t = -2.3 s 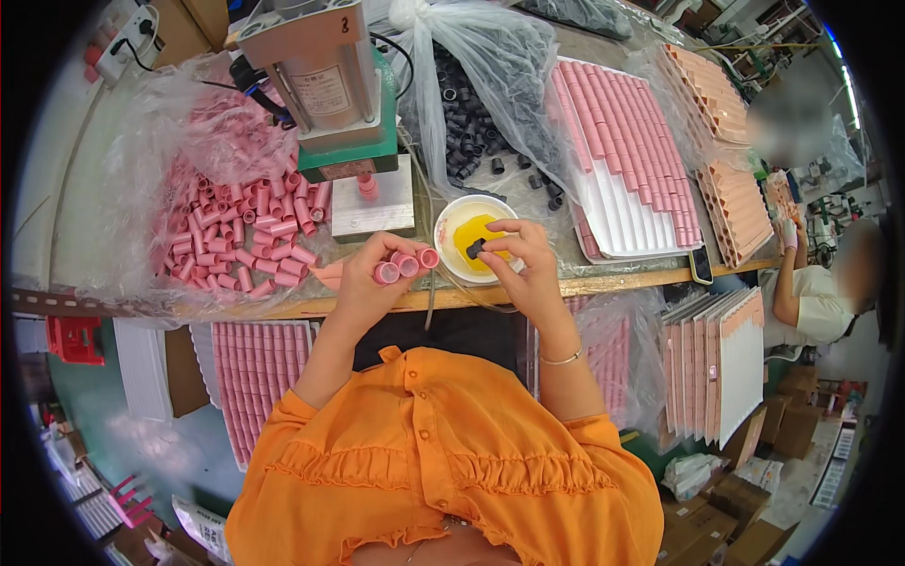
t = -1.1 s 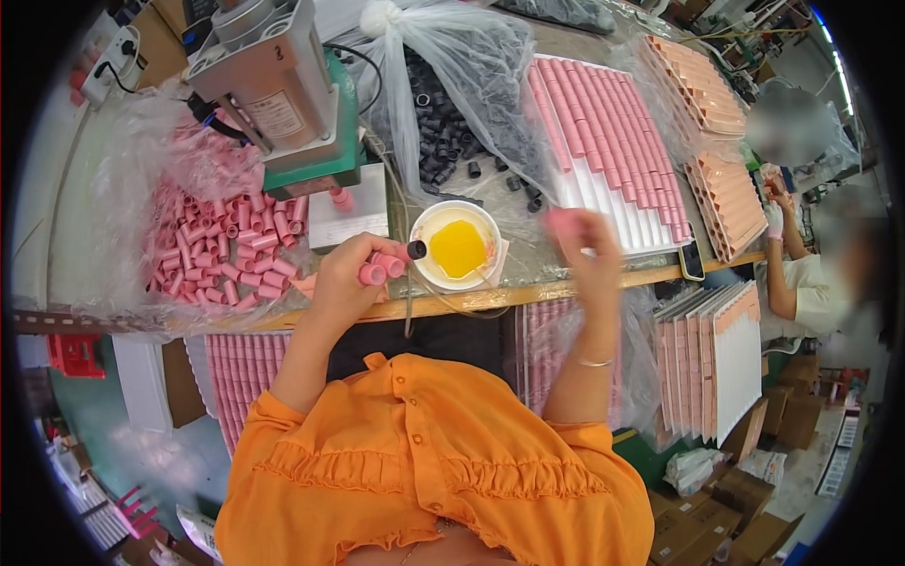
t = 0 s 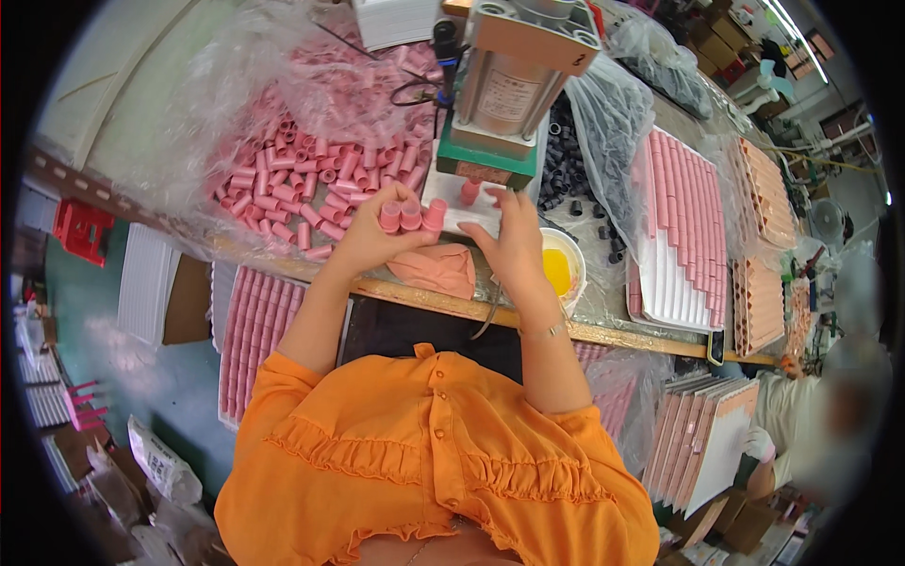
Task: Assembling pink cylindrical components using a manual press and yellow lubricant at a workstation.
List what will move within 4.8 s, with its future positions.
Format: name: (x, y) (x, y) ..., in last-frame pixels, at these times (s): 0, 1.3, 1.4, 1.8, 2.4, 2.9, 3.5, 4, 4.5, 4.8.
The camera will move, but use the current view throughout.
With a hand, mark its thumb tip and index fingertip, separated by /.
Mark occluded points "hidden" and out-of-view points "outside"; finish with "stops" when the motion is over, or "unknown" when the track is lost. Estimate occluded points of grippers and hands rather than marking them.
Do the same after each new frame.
bunch of pink tubes: (410, 216) (282, 430) (285, 432) (319, 429) (280, 432) (293, 433) hidden hidden hidden hidden
black plastic insert: hidden hidden hidden hidden hidden hidden hidden (603, 235) (567, 274) (558, 275)
left hand: (429, 241)/(414, 213) (296, 428)/(282, 427) (298, 433)/(282, 432) (339, 438)/(320, 426) (288, 433)/(277, 432) (297, 435)/(275, 435) (311, 246)/(304, 227) (363, 172)/(358, 155) (344, 195)/(348, 173) (343, 188)/(345, 171)
right hand: (472, 224)/(489, 189) (355, 391)/(364, 381) (352, 401)/(351, 387) (331, 434)/(322, 421) (355, 409)/(348, 397) (382, 388)/(380, 380) (620, 270)/(619, 271) (602, 235)/(608, 229) (574, 280)/(582, 277) (551, 288)/(552, 287)

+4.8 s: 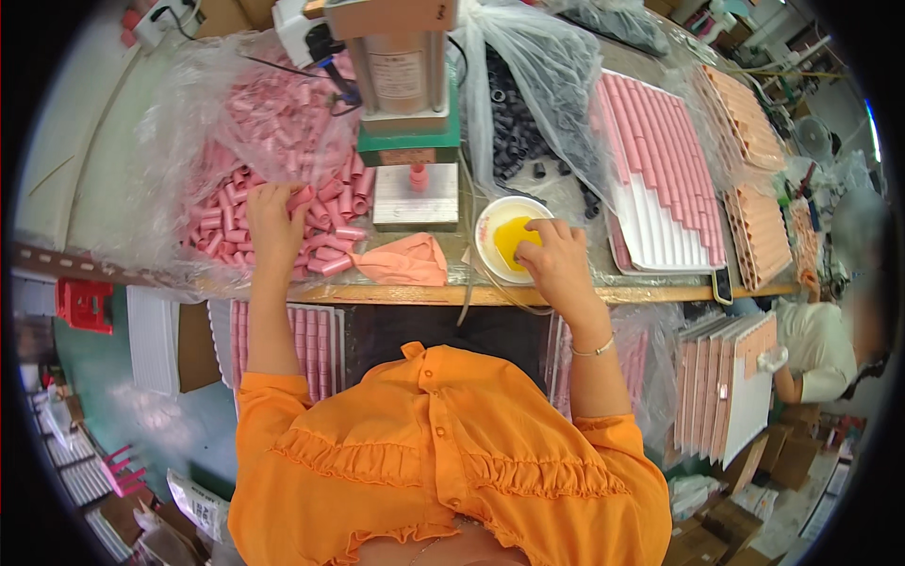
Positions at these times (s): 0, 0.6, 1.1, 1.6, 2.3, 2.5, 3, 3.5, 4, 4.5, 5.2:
bunch of pink tubes: hidden (453, 234) (485, 229) (456, 215) (418, 182) (394, 198) (394, 243) (402, 257) (417, 254) (290, 256) (428, 256)
black plastic insert: (527, 242) (496, 249) (506, 237) (482, 222) hidden hidden hidden hidden hidden hidden hidden
pink tube cap: hidden hidden hidden (685, 222) (441, 181) hidden hidden hidden hidden hidden hidden
left hand: (302, 206)/(299, 190) (435, 229)/(452, 225) (480, 237)/(484, 219) (457, 220)/(450, 201) (405, 185)/(395, 164) (370, 187)/(369, 169) (392, 251)/(390, 235) (397, 274)/(394, 247) (407, 262)/(412, 237) (289, 257)/(293, 237) (442, 257)/(445, 234)
right hand: (526, 257)/(527, 256) (501, 266)/(513, 258) (646, 232)/(662, 229) (673, 226)/(682, 233) (432, 205)/(437, 190) (414, 191)/(421, 175) (442, 237)/(448, 219) (411, 269)/(410, 244) (423, 252)/(435, 242) (542, 170)/(543, 163) (526, 257)/(527, 253)

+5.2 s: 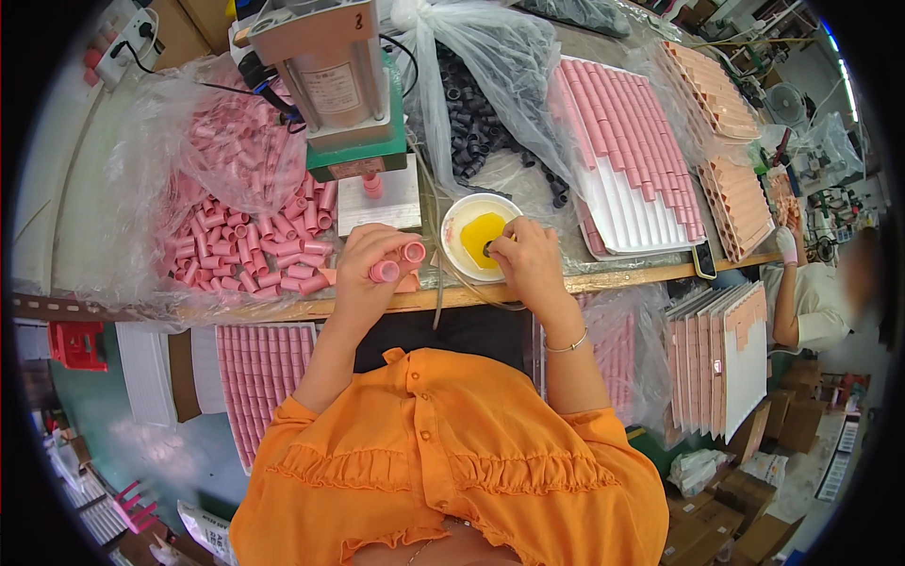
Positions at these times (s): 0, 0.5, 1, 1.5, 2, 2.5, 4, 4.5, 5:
bunch of pink tubes: (397, 263) (446, 263) (399, 255) (415, 254) (368, 193) (357, 253) (260, 253) (374, 275) (391, 278)
black plastic insert: (489, 249) (475, 246) (427, 233) (446, 245) hidden hidden hidden hidden hidden
pink tube cap: hidden hidden (678, 218) (465, 246) (411, 188) (374, 241) hidden hidden hidden
black plastic insert: hidden hidden hidden hidden hidden hidden (578, 223) (563, 243) (570, 267)
black plastic insert: hidden hidden hidden hidden hidden hidden (565, 215) (551, 234) (551, 244)
left hand: (412, 262)/(412, 240) (458, 266)/(459, 242) (416, 255)/(411, 236) (410, 265)/(424, 235) (375, 204)/(363, 186) (375, 265)/(351, 255) (281, 252)/(258, 238) (396, 284)/(378, 262) (416, 291)/(397, 268)
right hand: (499, 254)/(499, 250) (483, 259)/(487, 250) (673, 220)/(688, 223) (471, 257)/(477, 231) (402, 209)/(406, 192) (395, 256)/(395, 211) (564, 225)/(572, 210) (549, 241)/(560, 226) (563, 270)/(564, 261)

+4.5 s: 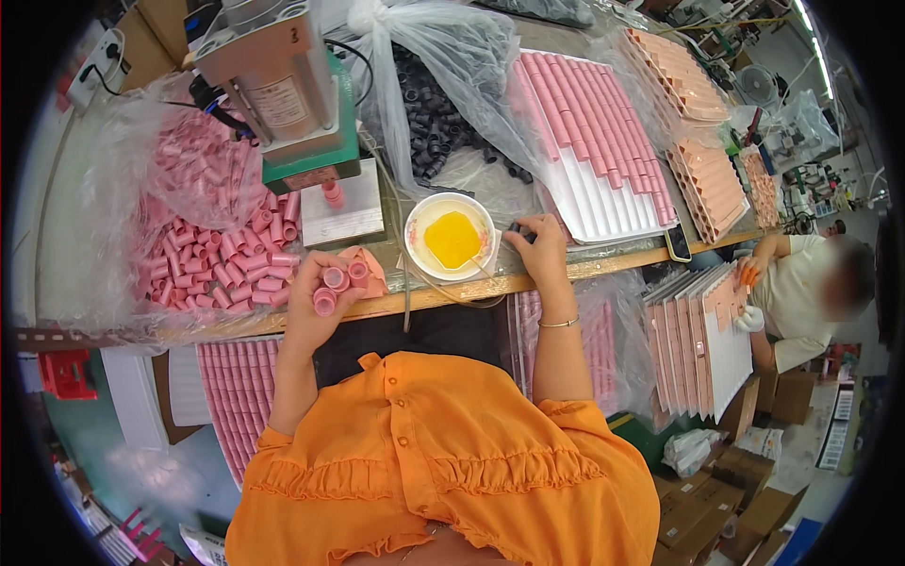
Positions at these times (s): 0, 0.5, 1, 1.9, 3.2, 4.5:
bunch of pink tubes: (338, 284) (355, 286) (364, 284) (413, 263) (309, 221) (278, 475)
black plastic insert: (527, 235) (537, 258) (508, 237) (446, 245) hidden hidden
left hand: (361, 292)/(341, 271) (380, 297)/(359, 275) (386, 287)/(373, 268) (433, 269)/(423, 249) (324, 221)/(310, 205) (286, 472)/(273, 474)
right hand: (513, 235)/(523, 218) (530, 263)/(530, 253) (511, 250)/(514, 242) (607, 220)/(623, 213) (369, 219)/(369, 204) (312, 427)/(318, 415)

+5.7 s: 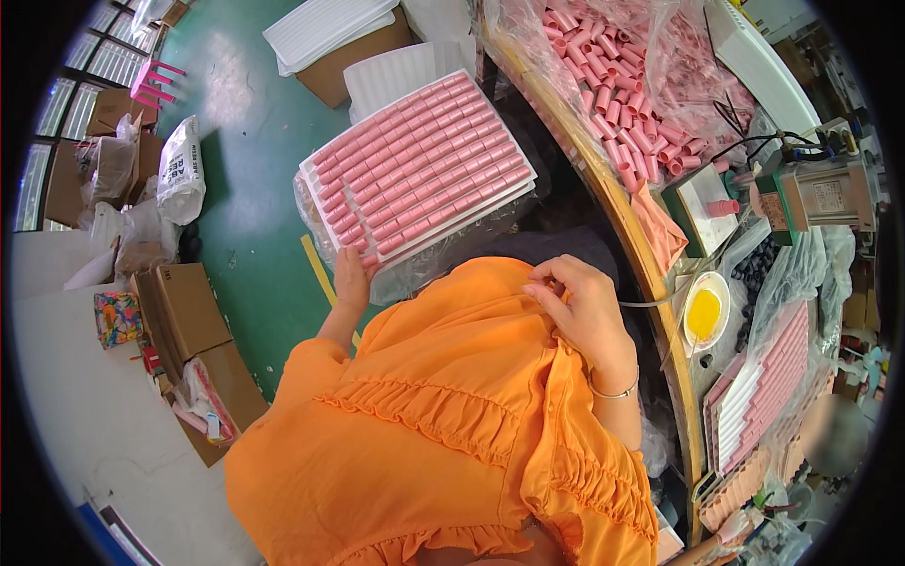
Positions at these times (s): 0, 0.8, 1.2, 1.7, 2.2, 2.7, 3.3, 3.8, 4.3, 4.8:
empty white ribbed tray: hidden (808, 73) (808, 73) (824, 94) (828, 96) (815, 84) (814, 89) hidden outside (396, 174)
left hand: (373, 263)/(363, 247) (503, 138)/(508, 130) (711, 57)/(720, 43) (742, 56)/(747, 46) (772, 26)/(769, 15) (743, 32)/(741, 25) (730, 42)/(733, 34) unknown
right hand: (529, 289)/(542, 282) (695, 308)/(695, 310) (719, 397)/(725, 405) (706, 398)/(716, 406) (710, 397)/(719, 404) (708, 399)/(717, 405) (709, 399)/(717, 406) (708, 397)/(717, 402) (740, 399)/(749, 407) (747, 370)/(757, 374)

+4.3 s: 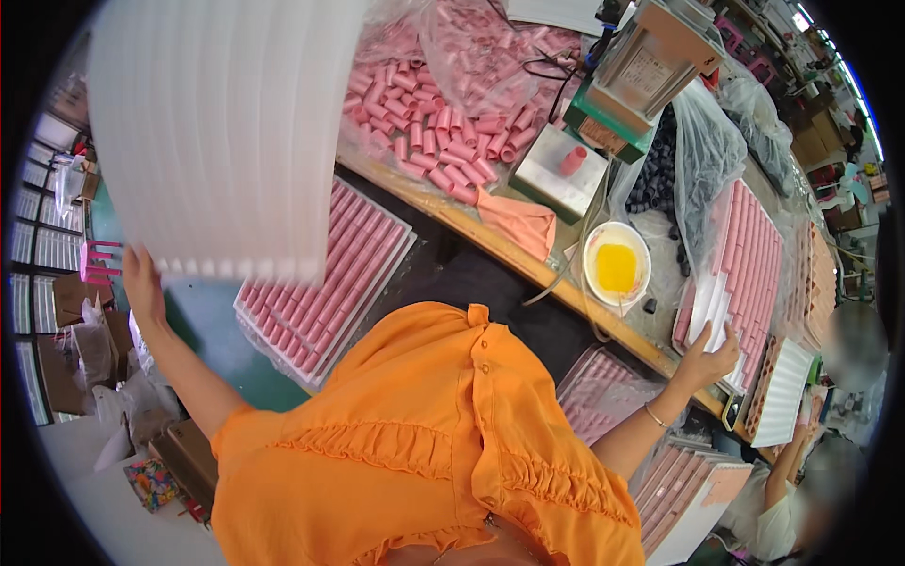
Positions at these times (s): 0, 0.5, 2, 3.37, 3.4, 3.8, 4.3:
empty white ribbed tray: (226, 127) (313, 281) (362, 233) stops
left hand: (143, 248)/(145, 240) (223, 315)/(219, 309) (437, 94)/(438, 77) (414, 144)/(411, 128) (414, 145)/(412, 128) (422, 155)/(421, 133) (417, 152)/(423, 133)
right hand: (713, 323)/(728, 324) (693, 299)/(707, 297) (642, 321)/(655, 319) (681, 129)/(685, 128) (677, 134)/(680, 135) (682, 165)/(684, 152) (677, 272)/(679, 258)

